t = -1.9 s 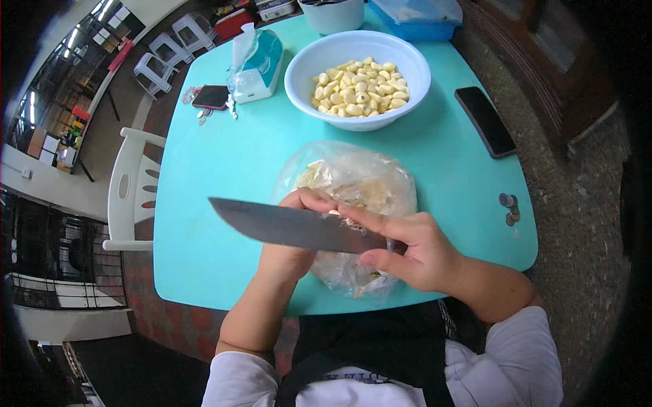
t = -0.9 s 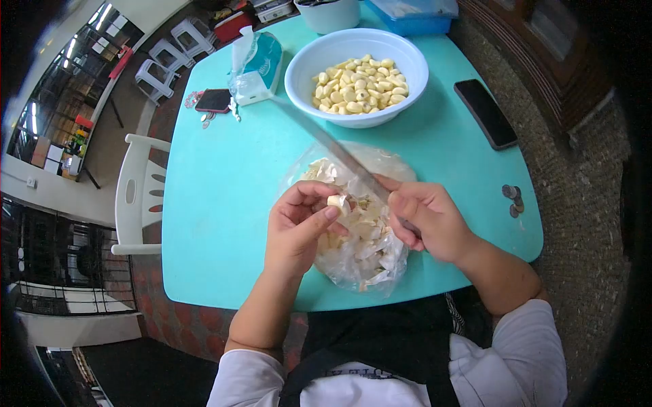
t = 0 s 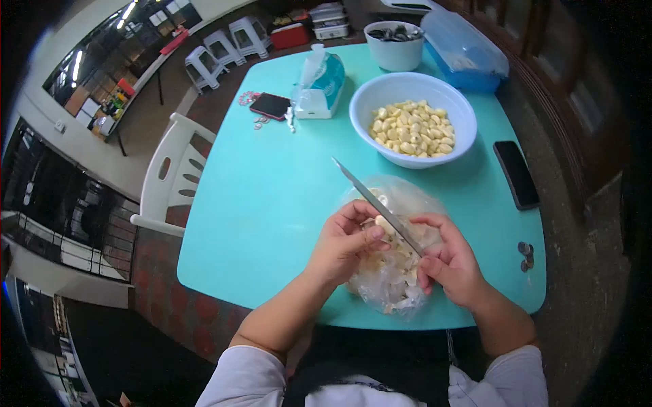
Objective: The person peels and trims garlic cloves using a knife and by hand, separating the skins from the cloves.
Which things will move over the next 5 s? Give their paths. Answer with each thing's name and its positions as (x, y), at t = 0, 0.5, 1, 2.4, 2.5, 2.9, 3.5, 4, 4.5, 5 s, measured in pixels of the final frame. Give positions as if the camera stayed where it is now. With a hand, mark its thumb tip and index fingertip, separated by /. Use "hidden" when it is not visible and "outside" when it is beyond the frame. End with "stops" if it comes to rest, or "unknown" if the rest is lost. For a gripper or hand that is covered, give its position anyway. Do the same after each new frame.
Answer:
large steel kitchen knife: (384, 213) (368, 247) (387, 225) (393, 233) (393, 237) (382, 248) (400, 236) (378, 270) (376, 257) (379, 254)
garlic clove: (383, 225) (391, 231) hidden hidden hidden hidden (379, 235) (389, 237) stops
left hand: (378, 230)/(379, 209) (384, 239)/(377, 223) (387, 243)/(384, 221) (381, 248)/(379, 227) (384, 249)/(380, 231) (385, 241)/(377, 236) (383, 240)/(375, 231) (388, 237)/(383, 232) (382, 234)/(381, 235) (381, 237)/(382, 234)
right hand: (419, 259)/(415, 225) (404, 285)/(407, 227) (414, 269)/(408, 229) (412, 277)/(412, 237) (411, 280)/(415, 237) (411, 280)/(411, 239) (430, 245)/(415, 246) (413, 267)/(414, 229) (397, 292)/(404, 228) (401, 286)/(404, 230)

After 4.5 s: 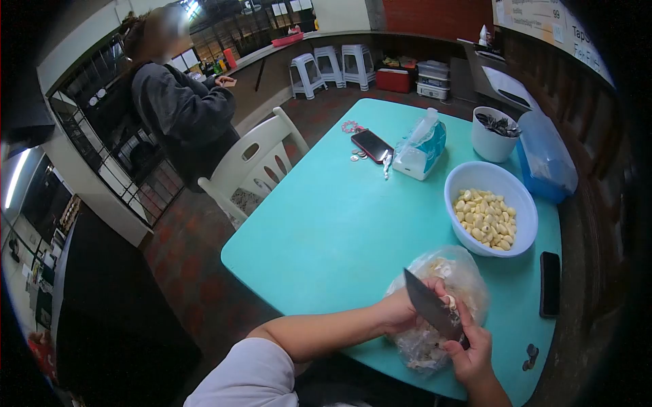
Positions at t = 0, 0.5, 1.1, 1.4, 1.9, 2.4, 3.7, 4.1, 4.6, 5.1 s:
large steel kitchen knife: (436, 312) (437, 311) (453, 299) (453, 298) (447, 304) (447, 304) (462, 302) (449, 311) (442, 317) (478, 299)
left hand: (445, 297)/(442, 297) (442, 299)/(441, 297) (446, 306)/(450, 301) (445, 307)/(452, 302) (444, 308)/(455, 302) (446, 317)/(454, 300) (446, 289)/(455, 281) (446, 291)/(453, 281) (446, 301)/(448, 288) (442, 314)/(451, 300)
right hand: (442, 344)/(463, 298) (445, 341)/(461, 299) (465, 337)/(459, 306) (468, 337)/(460, 304) (457, 340)/(461, 304) (457, 340)/(465, 302) (473, 339)/(477, 301) (460, 343)/(470, 306) (450, 348)/(479, 312) (474, 334)/(509, 287)

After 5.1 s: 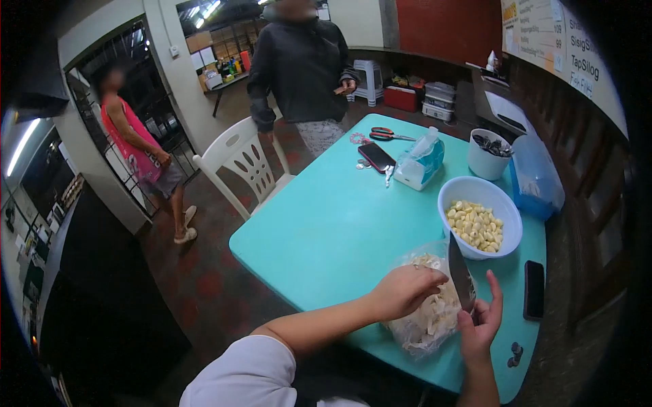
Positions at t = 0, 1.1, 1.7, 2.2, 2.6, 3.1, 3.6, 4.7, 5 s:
large steel kitchen knife: (464, 282) (524, 257) (489, 260) (485, 268) (532, 272) (542, 276) (532, 276) (504, 270) (496, 274)
clear plastic bag of garlic and skins: (431, 310) (431, 310) (431, 310) (442, 308) (450, 312) (459, 335) (445, 341) (438, 348) (435, 355)
left hand: (432, 295)/(440, 281) (499, 212)/(488, 197) (406, 315)/(432, 300) (396, 323)/(422, 319) (390, 322)/(389, 320) (402, 364)/(407, 350) (435, 323)/(439, 322) (425, 333)/(433, 328) (436, 339)/(443, 329)
right hand: (460, 310)/(490, 274) (515, 283)/(523, 263) (487, 291)/(501, 267) (479, 303)/(498, 267) (500, 303)/(523, 273) (508, 303)/(530, 272) (501, 299)/(522, 273) (488, 297)/(506, 271) (483, 301)/(501, 273)

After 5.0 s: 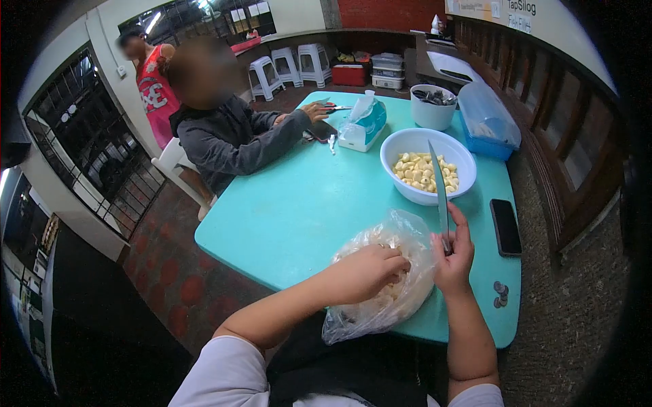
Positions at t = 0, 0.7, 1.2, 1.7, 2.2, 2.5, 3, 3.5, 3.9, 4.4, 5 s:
large steel kitchen knife: (442, 206) (429, 230) (452, 237) (445, 250) (464, 250) (453, 253) (441, 256) (442, 259) (453, 246) (391, 256) (362, 278)
clear plastic bag of garlic and skins: (390, 295) (384, 297) (384, 297) (384, 297) (384, 297) (384, 297) (384, 297) (384, 297) (384, 297) (367, 273) (379, 284)
garlic bulb piece with papery skin: hidden (388, 259) (400, 275) (397, 280) (413, 275) (395, 274) (390, 280) (390, 282) (402, 274) (373, 286) hidden
garlic clove: hidden hidden hidden hidden hidden hidden hidden hidden (383, 287) (370, 285) (355, 282)
left hand: (396, 283)/(401, 271) (391, 269)/(393, 253) (399, 283)/(400, 265) (389, 289)/(395, 272) (384, 270)/(390, 260) (402, 291)/(395, 270) (393, 293)/(383, 282) (385, 293)/(381, 285) (379, 291)/(385, 288) (359, 307)/(371, 296) (352, 295)/(357, 282)
right hand: (436, 235)/(448, 204) (429, 279)/(437, 228) (417, 287)/(465, 232) (404, 286)/(433, 249) (416, 283)/(456, 240) (402, 284)/(444, 240) (398, 288)/(429, 246) (397, 287)/(432, 251) (413, 275)/(454, 243) (388, 287)/(410, 236) (393, 299)/(421, 260)

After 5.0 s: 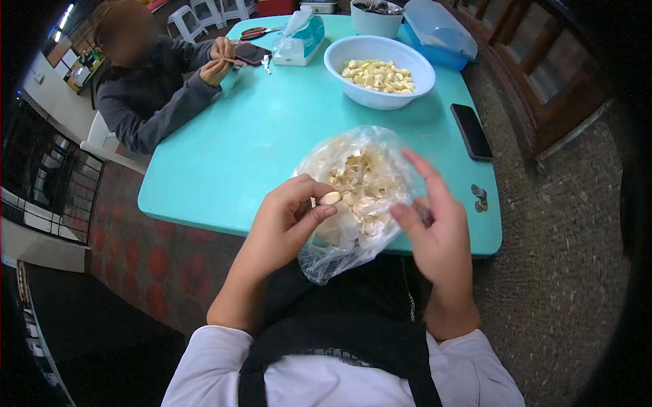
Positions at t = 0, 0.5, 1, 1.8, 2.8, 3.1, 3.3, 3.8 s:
large steel kitchen knife: (341, 188) (315, 218) (311, 227) (352, 177) (405, 142) (372, 155) (352, 169) (297, 203)
garlic clove: (329, 198) (349, 203) (350, 213) (347, 211) (349, 215) (314, 175) (303, 166) (333, 183)
left hand: (330, 214)/(332, 198) (327, 228)/(349, 209) (332, 232)/(342, 214) (342, 216)/(342, 196) (344, 214)/(350, 202) (308, 179)/(312, 172) (296, 172)/(297, 164) (325, 190)/(323, 177)
right hand: (387, 208)/(408, 156) (348, 255)/(359, 188) (357, 261)/(358, 203) (383, 235)/(359, 208) (412, 191)/(402, 161) (391, 189)/(385, 169) (378, 199)/(385, 179) (336, 237)/(353, 168)

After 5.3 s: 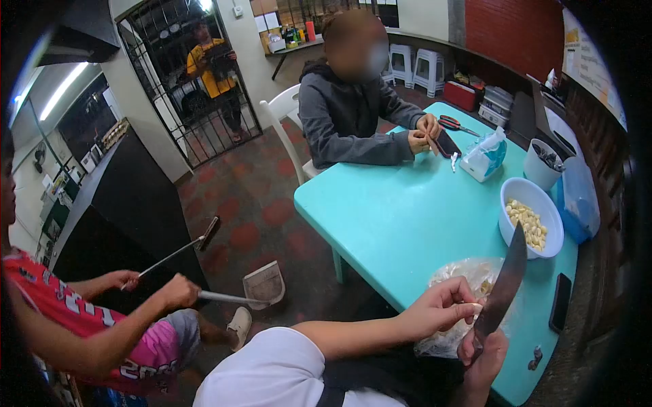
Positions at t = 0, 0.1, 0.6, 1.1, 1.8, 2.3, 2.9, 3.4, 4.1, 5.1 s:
large steel kitchen knife: (498, 300) (502, 299) (489, 296) (502, 291) (502, 292) (486, 306) (471, 315) (478, 314) (505, 318) (515, 300)
left hand: (473, 308)/(470, 305) (471, 307)/(470, 307) (468, 298)/(466, 301) (469, 308)/(475, 306) (476, 295)/(478, 290) (481, 315)/(482, 308) (474, 315)/(479, 310) (473, 319)/(474, 316) (480, 319)/(482, 318) (490, 302)/(490, 305)
right hand: (501, 332)/(477, 315) (506, 329)/(475, 322) (485, 332)/(471, 314) (497, 323)/(478, 309) (502, 321)/(480, 298) (489, 339)/(496, 310) (475, 346)/(484, 317) (472, 353)/(485, 325) (508, 343)/(485, 341) (520, 323)/(498, 306)

